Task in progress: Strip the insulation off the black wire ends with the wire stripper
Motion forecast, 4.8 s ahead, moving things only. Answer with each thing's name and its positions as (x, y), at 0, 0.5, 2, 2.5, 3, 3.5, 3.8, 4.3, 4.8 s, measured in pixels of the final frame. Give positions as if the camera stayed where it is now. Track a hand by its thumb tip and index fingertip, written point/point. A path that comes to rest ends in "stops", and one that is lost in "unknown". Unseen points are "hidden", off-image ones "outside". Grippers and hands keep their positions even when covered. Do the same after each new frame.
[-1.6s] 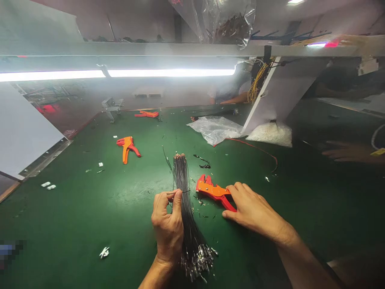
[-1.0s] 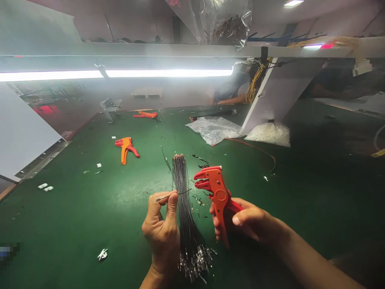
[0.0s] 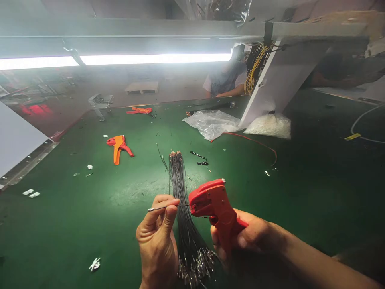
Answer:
black wire with metal terminal: (170, 206) (169, 205) (171, 204) (171, 204) (178, 199) (180, 197) (182, 198) stops
left hand: (175, 207)/(173, 206) (173, 205)/(174, 208) (174, 204)/(177, 210) (175, 204)/(178, 212) (176, 196)/(177, 200) (170, 194)/(174, 197) (173, 194)/(177, 197) (177, 194)/(183, 200) (183, 193)/(188, 201)
right hand: (245, 249)/(212, 224) (245, 248)/(214, 238) (240, 242)/(230, 249) (237, 237)/(227, 246) (239, 245)/(218, 238) (237, 254)/(217, 242) (236, 255)/(218, 243) (236, 259)/(220, 247) (237, 258)/(222, 251)

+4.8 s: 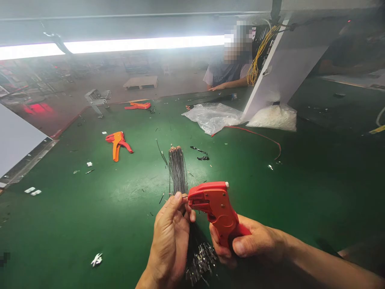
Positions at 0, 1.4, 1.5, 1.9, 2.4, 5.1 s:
red and orange wire stripper: (223, 217) (231, 212) (230, 214) (223, 215) (228, 205) (231, 199)
black wire with metal terminal: (183, 196) (180, 202) (179, 202) (177, 202) (179, 199) (191, 207)
left hand: (182, 190)/(187, 198) (182, 197)/(187, 205) (181, 197)/(186, 206) (177, 196)/(181, 208) (176, 196)/(181, 203) (188, 203)/(192, 211)
right hand: (239, 257)/(223, 249) (235, 236)/(236, 250) (235, 239)/(232, 250) (237, 243)/(210, 242) (241, 231)/(205, 230) (242, 234)/(209, 196)

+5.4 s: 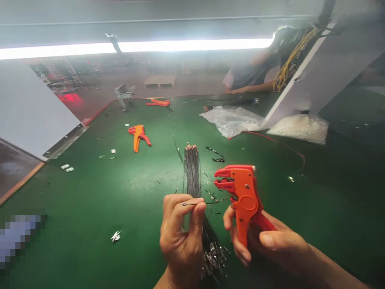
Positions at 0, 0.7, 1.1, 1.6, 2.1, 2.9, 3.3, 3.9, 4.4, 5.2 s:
red and orange wire stripper: (247, 202) (239, 206) (242, 204) (243, 208) (257, 193) (264, 214) (262, 214) (257, 203) (255, 214) (244, 214)
black wire with metal terminal: (203, 203) (227, 241) (220, 231) (223, 234) (222, 228) (212, 211) (212, 211) (209, 209) (215, 222) (221, 230)
left hand: (201, 204)/(206, 208) (222, 225)/(219, 228) (214, 218)/(211, 220) (213, 225)/(223, 224) (214, 222)/(219, 220) (209, 209)/(216, 219) (211, 207)/(214, 218) (207, 205)/(213, 209) (207, 216)/(215, 216) (214, 223)/(223, 225)
right hand: (263, 242)/(229, 229) (255, 246)/(230, 225) (256, 241)/(229, 217) (254, 244)/(228, 215) (272, 227)/(236, 198) (292, 257)/(238, 229) (290, 255)/(240, 233) (276, 240)/(225, 206) (276, 260)/(231, 221) (260, 249)/(235, 248)

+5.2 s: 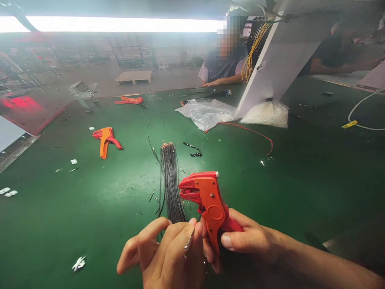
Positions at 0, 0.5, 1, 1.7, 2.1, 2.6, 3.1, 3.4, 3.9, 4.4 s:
red and orange wire stripper: (214, 211) (215, 212) (215, 209) (220, 207) (219, 216) (216, 223) (217, 225) (217, 226) (219, 222) (223, 217)
black wire with metal terminal: (192, 233) (196, 232) (197, 230) (163, 204) (166, 199) (169, 199) (171, 200) stops
left hand: (186, 226)/(193, 227) (189, 223)/(195, 230) (189, 222)/(200, 230) (170, 204)/(174, 217) (166, 197)/(166, 204) (175, 196)/(171, 216) (177, 199)/(171, 216) (176, 197)/(170, 216) (172, 197)/(174, 205) (176, 196)/(175, 202)
right hand: (226, 246)/(206, 250) (224, 241)/(212, 243) (222, 237)/(221, 243) (233, 245)/(213, 239) (232, 258)/(211, 246) (227, 267)/(213, 258) (228, 267)/(218, 266) (229, 268)/(220, 271) (233, 266)/(224, 265) (233, 251)/(232, 259)

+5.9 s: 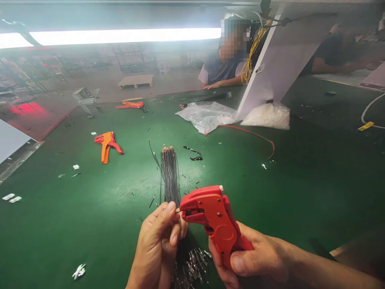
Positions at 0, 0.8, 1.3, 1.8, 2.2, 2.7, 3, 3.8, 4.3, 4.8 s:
black wire with metal terminal: (176, 211) (174, 212) (173, 211) (174, 210) (173, 210) (166, 209) (161, 213) (167, 229) (171, 238) (168, 244)
left hand: (177, 202)/(174, 225) (178, 203)/(169, 228) (178, 203)/(169, 225) (172, 200)/(165, 226) (170, 200)/(164, 229) (166, 203)/(165, 219) (161, 211)/(159, 217) (168, 227)/(170, 223) (175, 229)/(175, 228) (169, 236)/(172, 237)
right hand: (233, 268)/(219, 263) (236, 264)/(228, 272) (234, 285)/(244, 277) (233, 257)/(214, 257) (232, 262)/(200, 254) outside/(220, 261) (245, 261)/(215, 251) (249, 269)/(212, 249) (253, 279)/(214, 255) (254, 273)/(218, 265)

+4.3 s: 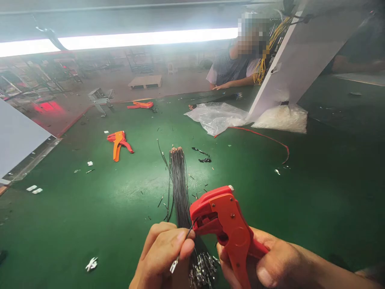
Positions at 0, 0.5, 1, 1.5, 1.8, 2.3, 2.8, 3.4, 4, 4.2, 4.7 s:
red and orange wire stripper: (236, 233) (241, 239) (241, 238) (242, 237) (243, 241) (243, 195) (231, 199) (224, 197) (225, 193) (230, 185) (226, 196)
black wire with metal terminal: (185, 241) (182, 247) (180, 247) (179, 244) (179, 240) (197, 242) (215, 251) (218, 245) (221, 243) (225, 242) (212, 238)
left hand: (188, 232)/(189, 231) (183, 239)/(186, 240) (174, 240)/(183, 243) (175, 235)/(184, 238) (178, 230)/(187, 235) (194, 233)/(202, 233) (216, 241)/(215, 245) (216, 237)/(221, 243) (218, 240)/(225, 246) (226, 245)/(226, 250) (213, 235)/(215, 241)
right hand: outside/(226, 262) (271, 286)/(230, 273) (269, 285)/(235, 280) (266, 274)/(245, 284) (269, 280)/(239, 287) (245, 221)/(249, 177) (233, 233)/(217, 235) (227, 226)/(218, 232) (227, 221)/(219, 225) (227, 208)/(217, 209) (223, 227)/(211, 226)

